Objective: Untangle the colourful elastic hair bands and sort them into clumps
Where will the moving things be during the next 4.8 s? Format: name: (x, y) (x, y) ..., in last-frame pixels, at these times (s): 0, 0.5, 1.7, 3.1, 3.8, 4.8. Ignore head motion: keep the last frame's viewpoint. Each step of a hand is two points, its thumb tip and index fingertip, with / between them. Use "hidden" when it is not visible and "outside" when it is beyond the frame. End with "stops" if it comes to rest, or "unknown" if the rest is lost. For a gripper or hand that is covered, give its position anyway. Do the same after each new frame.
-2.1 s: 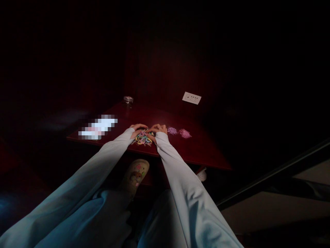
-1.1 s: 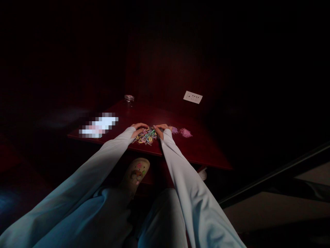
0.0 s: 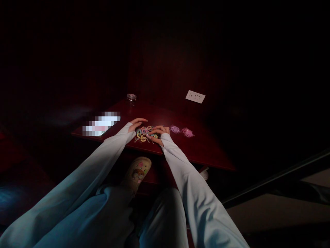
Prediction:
left hand: (142, 123)/(147, 122) (147, 126)/(150, 125) (150, 132)/(150, 128) (146, 128)/(149, 126) (150, 135)/(153, 134) (150, 135)/(152, 134)
right hand: (147, 136)/(148, 134) (159, 125)/(157, 127) (162, 122)/(157, 129) (160, 131)/(157, 129) (156, 128)/(154, 127) (153, 128)/(154, 129)

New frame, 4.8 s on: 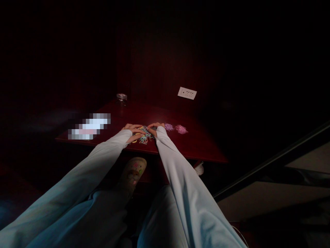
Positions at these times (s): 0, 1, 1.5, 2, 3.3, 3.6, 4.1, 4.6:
left hand: (142, 134)/(145, 133) (143, 134)/(146, 133) (142, 134)/(145, 133) (143, 135)/(145, 134) (148, 126)/(150, 123) (147, 127)/(146, 126) (146, 124)/(144, 126) (146, 124)/(145, 124)
right hand: (145, 127)/(146, 128) (154, 121)/(157, 124) (153, 126)/(153, 126) (148, 130)/(149, 129) (149, 126)/(149, 128) (148, 127)/(149, 128) (148, 129)/(149, 130) (147, 127)/(147, 124)

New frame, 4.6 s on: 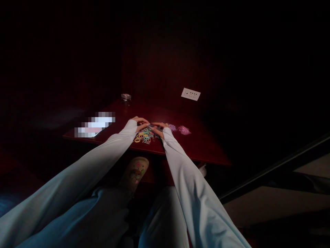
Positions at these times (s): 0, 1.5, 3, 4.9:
left hand: (149, 124)/(148, 124) (145, 121)/(146, 122) (152, 126)/(150, 133) (150, 128)/(150, 134)
right hand: (150, 127)/(151, 124) (155, 127)/(156, 128) (157, 129)/(157, 130) (157, 134)/(156, 133)

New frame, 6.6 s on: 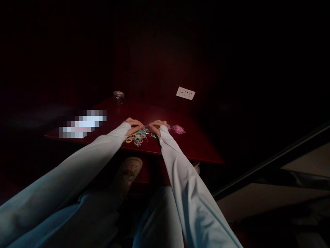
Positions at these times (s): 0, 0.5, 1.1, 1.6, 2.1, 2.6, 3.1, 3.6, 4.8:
right hand: (148, 124)/(148, 126) (150, 124)/(149, 129) (147, 132)/(146, 131) (153, 120)/(152, 123) (149, 125)/(150, 126) (154, 121)/(153, 122) (154, 121)/(152, 121) (147, 130)/(147, 129) (146, 131)/(146, 130)

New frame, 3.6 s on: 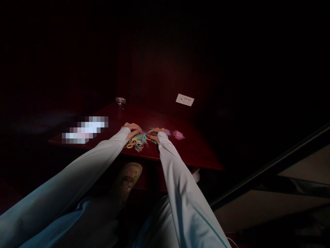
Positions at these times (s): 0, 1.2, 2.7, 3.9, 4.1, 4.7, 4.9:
left hand: (141, 129)/(142, 133) (143, 130)/(141, 137) (136, 124)/(139, 129) (137, 126)/(139, 129) (137, 128)/(139, 129) stops
right hand: (147, 135)/(147, 134) (147, 136)/(146, 135) (160, 126)/(157, 132) (144, 128)/(144, 130) (153, 124)/(153, 126) (153, 121)/(154, 126) (158, 118)/(153, 123)

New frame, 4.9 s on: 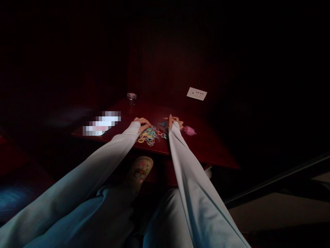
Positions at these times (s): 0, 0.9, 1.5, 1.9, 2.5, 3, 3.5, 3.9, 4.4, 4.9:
right hand: (169, 114)/(164, 119) (151, 125)/(151, 124) (148, 127)/(149, 126) (165, 116)/(164, 118) (167, 117)/(167, 120) (156, 128)/(155, 129) (157, 126)/(154, 132) (158, 126)/(155, 131) (152, 131)/(153, 131) (152, 131)/(154, 131)

